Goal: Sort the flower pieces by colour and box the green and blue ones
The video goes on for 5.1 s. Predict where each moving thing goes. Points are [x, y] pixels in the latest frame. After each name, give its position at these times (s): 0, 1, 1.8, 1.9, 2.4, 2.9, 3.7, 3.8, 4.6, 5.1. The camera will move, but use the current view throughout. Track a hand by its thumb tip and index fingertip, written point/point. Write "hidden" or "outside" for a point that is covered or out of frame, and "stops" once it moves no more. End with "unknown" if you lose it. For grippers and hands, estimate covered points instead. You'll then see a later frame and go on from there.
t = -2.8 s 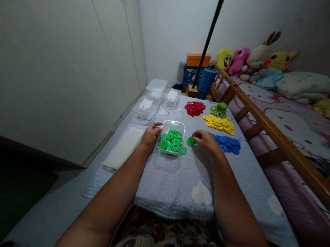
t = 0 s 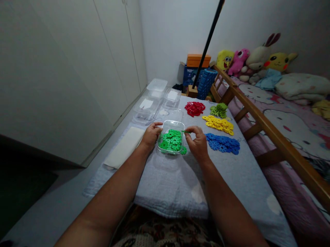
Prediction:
clear square plastic box: [171, 138] [171, 138] [171, 138] [171, 138] [171, 137] [171, 138] [175, 138] [176, 138] [179, 137] [182, 138]
green flower piece: [184, 150] [184, 150] [184, 151] [185, 147] [181, 132] hidden hidden hidden hidden hidden
left hand: [164, 130]/[162, 125] [163, 130]/[162, 125] [163, 130]/[162, 124] [163, 130]/[161, 125] [163, 130]/[162, 124] [164, 130]/[163, 125] [168, 130]/[166, 126] [169, 129]/[167, 126] [169, 129]/[169, 129] [166, 128]/[168, 126]
right hand: [186, 133]/[184, 133] [185, 144]/[183, 140] [185, 149]/[187, 148] [186, 145]/[188, 146] [184, 133]/[186, 136] [181, 134]/[180, 134] [186, 133]/[188, 128] [187, 132]/[189, 128] [190, 131]/[192, 127] [194, 132]/[194, 128]

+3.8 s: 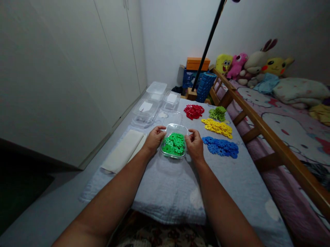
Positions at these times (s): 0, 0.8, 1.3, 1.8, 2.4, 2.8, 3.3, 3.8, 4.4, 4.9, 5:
clear square plastic box: [174, 141] [178, 141] [180, 141] stops
clear plastic lid: [174, 119] [174, 119] [174, 119] [175, 119] [172, 116] [172, 106] [183, 130] [183, 136] [182, 138] stops
left hand: [168, 133]/[166, 129] [168, 132]/[168, 132] [165, 131]/[167, 129] [169, 130]/[170, 128] [168, 126]/[170, 126] [171, 123]/[173, 123] [179, 144]/[181, 146] [178, 150]/[179, 153] [179, 154]/[181, 152] [171, 140]/[167, 135] [172, 140]/[168, 136]
right hand: [186, 136]/[188, 131] [189, 134]/[190, 130] [192, 136]/[193, 132] stops

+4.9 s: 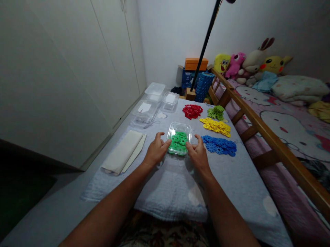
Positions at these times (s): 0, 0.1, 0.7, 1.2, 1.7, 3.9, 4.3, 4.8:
clear square plastic box: [179, 141] [179, 140] [179, 140] [178, 140] [178, 140] [183, 145] [184, 147] [177, 144]
clear plastic lid: [179, 138] [179, 138] [179, 137] [178, 138] [178, 138] [183, 144] [184, 145] [177, 143]
pile of blue flower pieces: [220, 146] [220, 146] [220, 146] [220, 146] [220, 146] [220, 146] [215, 145] [213, 144]
left hand: [169, 140]/[165, 134] [170, 140]/[167, 136] [170, 141]/[168, 137] [171, 141]/[168, 137] [171, 141]/[168, 137] [174, 141]/[171, 139] [174, 143]/[171, 138] [170, 138]/[166, 135]
right hand: [187, 142]/[193, 135] [187, 142]/[191, 136] [187, 143]/[189, 137] [187, 143]/[189, 137] [187, 143]/[189, 137] [192, 149]/[192, 143] [217, 140]/[217, 139] [215, 139]/[220, 137]

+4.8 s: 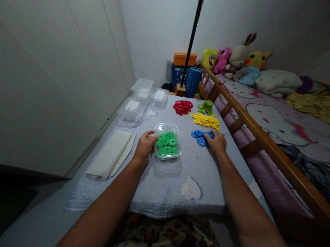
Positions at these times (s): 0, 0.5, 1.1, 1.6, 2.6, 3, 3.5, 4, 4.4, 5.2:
clear square plastic box: [168, 141] [162, 144] [164, 145] [188, 145] [217, 144] [231, 144] [240, 146] [242, 149] stops
clear plastic lid: [168, 140] [162, 143] [164, 144] [190, 143] [218, 142] [233, 142] [242, 144] [244, 147] stops
pile of blue flower pieces: [204, 138] [186, 136] [175, 135] stops
left hand: [160, 136]/[156, 133] [155, 137]/[151, 132] [155, 138]/[152, 133] [165, 145]/[165, 136] [166, 145]/[166, 138] [166, 145]/[166, 138] [166, 146]/[167, 139] [166, 146]/[167, 139] [166, 145]/[166, 138] [161, 138]/[161, 134]
right hand: [205, 133]/[210, 131] [185, 133]/[188, 130] [177, 133]/[178, 129] [198, 136]/[198, 132] [205, 146]/[206, 141] [221, 145]/[221, 139] [233, 146]/[232, 141] [234, 148]/[232, 143] [223, 140]/[223, 135] [174, 135]/[178, 129]

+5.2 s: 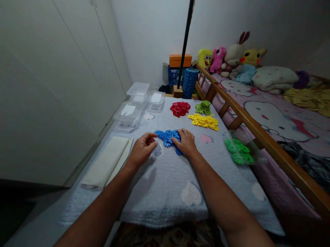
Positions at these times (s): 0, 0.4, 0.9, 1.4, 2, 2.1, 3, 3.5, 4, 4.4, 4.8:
clear rectangular plastic box: [128, 117] [128, 117] [130, 116] [132, 121] [148, 127] [148, 127] [160, 133] stops
clear lid with white label: [128, 110] [128, 110] [130, 110] [133, 114] [148, 121] [148, 122] [159, 130] [151, 128] [137, 124] stops
left hand: [158, 142]/[157, 138] [141, 123]/[140, 116] [134, 122]/[135, 118] [135, 124]/[138, 122] [149, 136]/[151, 137] [148, 135]/[150, 136] [162, 143]/[163, 145] [155, 139]/[155, 140] [139, 127]/[142, 129] [139, 133]/[143, 132] [147, 146]/[148, 130]

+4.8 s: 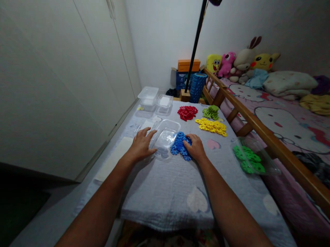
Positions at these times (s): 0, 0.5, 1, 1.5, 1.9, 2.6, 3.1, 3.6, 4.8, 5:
pile of blue flower pieces: [181, 145] [181, 146] [183, 146] [183, 146] [183, 146] [183, 146] [184, 144] [188, 143] [187, 145] [187, 145]
blue flower piece: hidden hidden [192, 141] [191, 141] [182, 136] [159, 147] stops
blue flower piece: hidden hidden hidden hidden hidden hidden hidden hidden [179, 136] [171, 143]
left hand: [154, 148]/[156, 132] [160, 148]/[157, 145] [156, 134]/[153, 130] [155, 134]/[154, 128] [156, 136]/[156, 129] [154, 135]/[155, 129] [152, 134]/[153, 127] [155, 135]/[155, 129] [157, 135]/[157, 130] [158, 135]/[157, 130]
right hand: [184, 141]/[184, 137] [184, 141]/[183, 137] [189, 142]/[188, 139] [188, 143]/[187, 141] [186, 138]/[187, 139] [177, 141]/[174, 140] [169, 148]/[169, 139] [177, 146]/[175, 141] [182, 138]/[179, 138] [175, 143]/[172, 144]

